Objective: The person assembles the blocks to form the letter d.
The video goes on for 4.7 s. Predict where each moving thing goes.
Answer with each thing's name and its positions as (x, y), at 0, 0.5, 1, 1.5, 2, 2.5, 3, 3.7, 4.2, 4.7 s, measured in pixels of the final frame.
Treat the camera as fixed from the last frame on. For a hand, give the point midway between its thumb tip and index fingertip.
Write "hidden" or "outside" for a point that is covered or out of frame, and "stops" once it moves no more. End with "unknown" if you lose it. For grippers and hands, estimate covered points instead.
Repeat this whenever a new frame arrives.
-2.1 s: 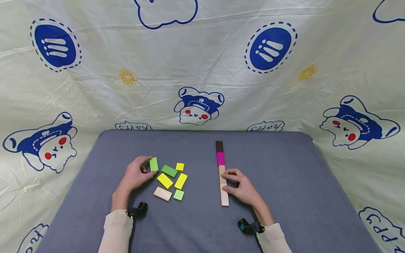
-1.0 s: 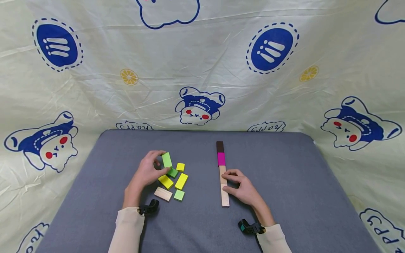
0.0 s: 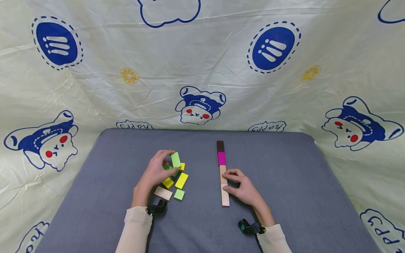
light green rectangular block: (176, 160) (183, 161) (193, 164) (203, 167) (207, 170) (207, 171) (203, 169) (205, 167) (204, 167) (211, 166)
left hand: (184, 161) (192, 161) (202, 164) (212, 166) (215, 169) (216, 170) (210, 167) (212, 167) (213, 166) (219, 164)

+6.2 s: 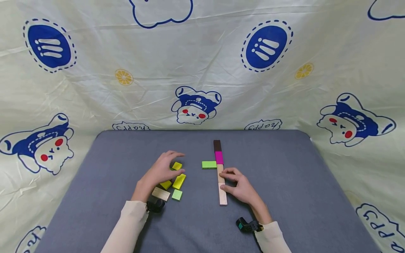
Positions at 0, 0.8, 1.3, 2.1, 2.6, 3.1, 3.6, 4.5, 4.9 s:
darker green rectangular block: hidden (167, 170) (167, 170) (168, 165) (182, 160) (193, 163) (194, 165) stops
left hand: (192, 163) (178, 170) (177, 170) (178, 165) (191, 160) (201, 163) (202, 165) (202, 166) (189, 170)

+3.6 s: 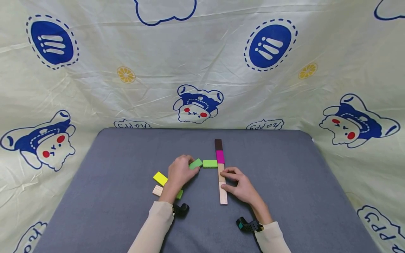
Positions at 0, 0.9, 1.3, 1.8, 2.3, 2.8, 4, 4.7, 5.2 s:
yellow rectangular block: (160, 179) (160, 179) (161, 179) (161, 180) (162, 179) (167, 176) (181, 177) (184, 180) (183, 181)
yellow rectangular block: (180, 180) (180, 180) (180, 180) (180, 180) (180, 180) (180, 180) hidden (161, 176) (162, 174)
left hand: (203, 164) (203, 165) (190, 169) (168, 177) (172, 178) (178, 177) (190, 177) stops

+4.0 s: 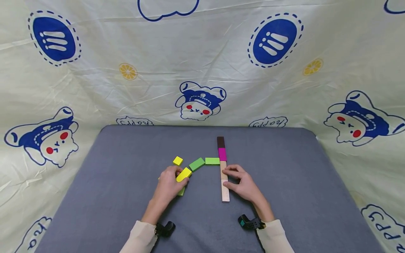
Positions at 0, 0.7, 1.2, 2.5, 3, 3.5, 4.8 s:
yellow rectangular block: hidden (163, 174) (165, 171) (165, 171) (165, 172) (165, 172) (194, 195)
left hand: (193, 175) (194, 174) (195, 177) (194, 176) (177, 171) (175, 170) (203, 195)

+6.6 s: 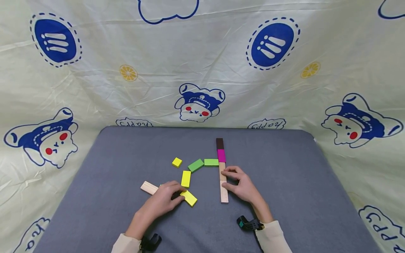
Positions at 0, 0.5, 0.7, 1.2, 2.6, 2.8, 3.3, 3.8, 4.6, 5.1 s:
plain wooden rectangular block: (149, 188) (149, 188) (149, 188) (149, 188) (149, 188) (149, 189) (149, 189) (160, 189) (186, 194) (199, 200)
left hand: (194, 193) (195, 192) (195, 192) (194, 191) (161, 187) (160, 188) (160, 190) (171, 189) (196, 195) (209, 200)

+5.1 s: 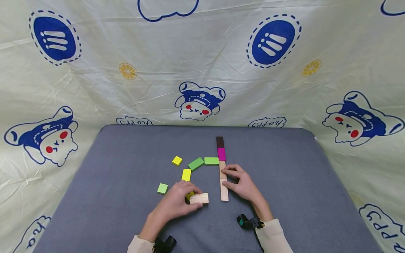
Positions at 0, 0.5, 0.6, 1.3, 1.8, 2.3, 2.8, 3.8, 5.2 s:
plain wooden rectangular block: (199, 199) (205, 203) stops
left hand: (209, 199) (215, 202) (215, 203) (215, 204) (215, 204) (206, 182) (190, 163) (186, 160) (190, 163)

